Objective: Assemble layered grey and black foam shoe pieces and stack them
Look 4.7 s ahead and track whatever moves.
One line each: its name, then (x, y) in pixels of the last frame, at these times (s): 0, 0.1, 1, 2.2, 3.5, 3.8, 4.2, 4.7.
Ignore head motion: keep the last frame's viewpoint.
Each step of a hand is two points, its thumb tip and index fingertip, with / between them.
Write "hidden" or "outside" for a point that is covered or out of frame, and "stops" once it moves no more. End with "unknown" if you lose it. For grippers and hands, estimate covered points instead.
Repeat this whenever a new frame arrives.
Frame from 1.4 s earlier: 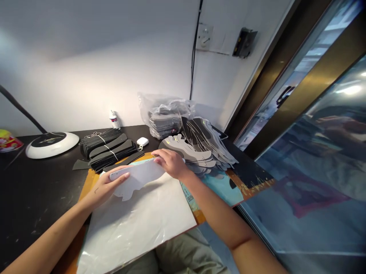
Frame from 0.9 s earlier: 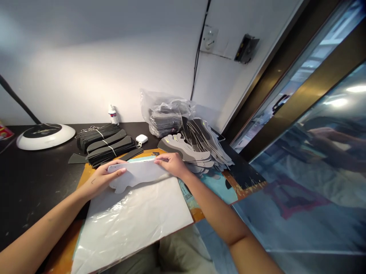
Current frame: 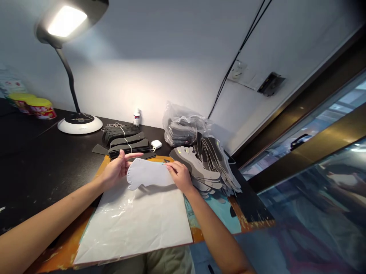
grey and black shoe panel with green logo: (151, 174) (152, 173) (154, 163) (157, 156) (155, 157) (155, 158) (149, 169) (147, 170)
left hand: (127, 148)/(143, 155) (127, 147)/(142, 154) (134, 155)/(135, 153) (135, 161)/(132, 154) (135, 157)/(133, 157) (138, 159)/(132, 153) (137, 160)/(127, 155) (128, 150)/(128, 153)
right hand: (168, 166)/(164, 166) (169, 165)/(164, 166) (174, 162)/(174, 163) (177, 161)/(176, 163) (168, 174)/(168, 156) (164, 175)/(168, 156) (163, 176)/(160, 177) (176, 164)/(177, 158)

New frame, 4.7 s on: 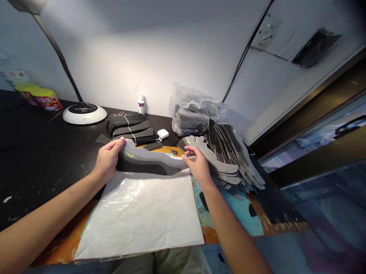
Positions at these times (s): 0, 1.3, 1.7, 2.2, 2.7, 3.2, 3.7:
grey and black shoe panel with green logo: (151, 161) (153, 168) (152, 168) (152, 168) (165, 147) (165, 150) (154, 152)
left hand: (128, 139)/(129, 143) (123, 136)/(142, 146) (113, 133)/(137, 143) (113, 133)/(141, 143) (137, 157)/(134, 153) (133, 158)/(134, 154) (130, 145)/(128, 141)
right hand: (184, 156)/(185, 148) (200, 146)/(191, 145) (198, 146)/(188, 146) (183, 160)/(186, 150) (193, 152)/(200, 147) (190, 153)/(196, 149) (182, 153)/(188, 148)

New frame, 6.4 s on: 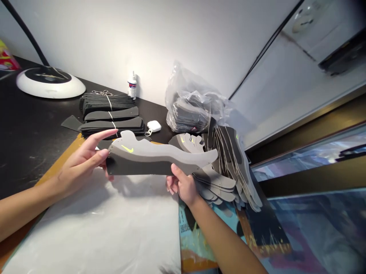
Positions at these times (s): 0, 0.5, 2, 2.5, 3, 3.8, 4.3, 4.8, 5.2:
grey and black shoe panel with green logo: (156, 158) (157, 156) (152, 147) (149, 153) (143, 158) (125, 137) (143, 167) (146, 178) (147, 178)
left hand: (109, 149)/(116, 132) (114, 154)/(115, 129) unknown
right hand: (172, 163)/(169, 185) (170, 163)/(166, 181) (179, 156)/(180, 166) (181, 159)/(187, 148) (160, 176)/(162, 150) (162, 175)/(165, 151) (158, 178)/(160, 155) (156, 178)/(152, 162) (155, 180)/(149, 166)

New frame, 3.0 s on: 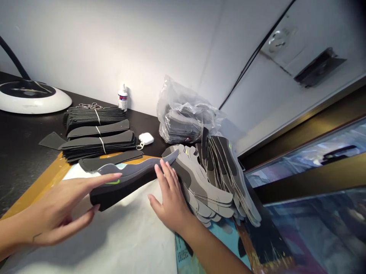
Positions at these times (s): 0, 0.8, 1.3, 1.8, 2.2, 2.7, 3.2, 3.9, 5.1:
grey and black shoe panel with green logo: (133, 178) (113, 154) (133, 188) (137, 200) (137, 201) (130, 196) (138, 212) (122, 210) (122, 210)
banded bundle of black foam strips: (101, 145) (101, 145) (101, 145) (101, 145) (101, 145) (101, 145) (101, 145) (101, 145) (88, 136)
left hand: (95, 200)/(117, 177) (97, 161)/(85, 144) (108, 177)/(102, 170) (106, 178)/(106, 174) (107, 180)/(112, 171) (106, 177)/(109, 162) (111, 189)/(118, 171) (87, 154)/(83, 137) (71, 145)/(65, 129)
right hand: (153, 194)/(154, 166) (155, 195)/(158, 168) (151, 197)/(152, 171) (149, 198)/(144, 179) (147, 200)/(141, 185) (146, 201)/(138, 190) (144, 199)/(138, 193) (159, 182)/(154, 175) (153, 188)/(144, 185)

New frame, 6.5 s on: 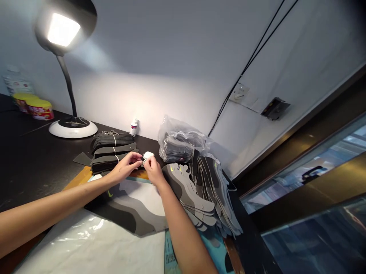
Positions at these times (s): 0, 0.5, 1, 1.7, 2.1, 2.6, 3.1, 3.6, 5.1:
white rubber band: (143, 161) (141, 164) (139, 166) (147, 165) (147, 166) (137, 164) (145, 166) (143, 172) (156, 172)
left hand: (144, 163)/(143, 160) (143, 161)/(139, 164) (139, 158)/(141, 160) (133, 165)/(126, 169) (139, 164)/(146, 157) (140, 158)/(143, 155) (144, 172)/(145, 150) (147, 176)/(142, 169) (149, 201)/(128, 192)
right hand: (146, 162)/(146, 164) (137, 167)/(142, 165) (140, 166)/(139, 165) (162, 158)/(161, 160) (156, 160)/(159, 170) (136, 171)/(141, 177) (150, 162)/(145, 155) (146, 163)/(145, 167) (159, 159)/(156, 167)

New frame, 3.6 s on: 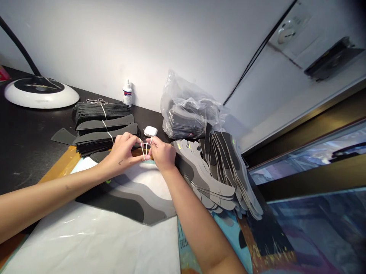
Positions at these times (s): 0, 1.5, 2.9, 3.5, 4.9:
white rubber band: (145, 150) (160, 149) (151, 143) (139, 150) (154, 148)
left hand: (150, 156)/(142, 148) (156, 189)/(127, 179) (150, 149)/(146, 149) (143, 145)/(142, 145) (151, 161)/(143, 161)
right hand: (147, 140)/(147, 144) (163, 135)/(160, 144) (151, 136)/(149, 146) (141, 146)/(144, 145) (159, 132)/(161, 139)

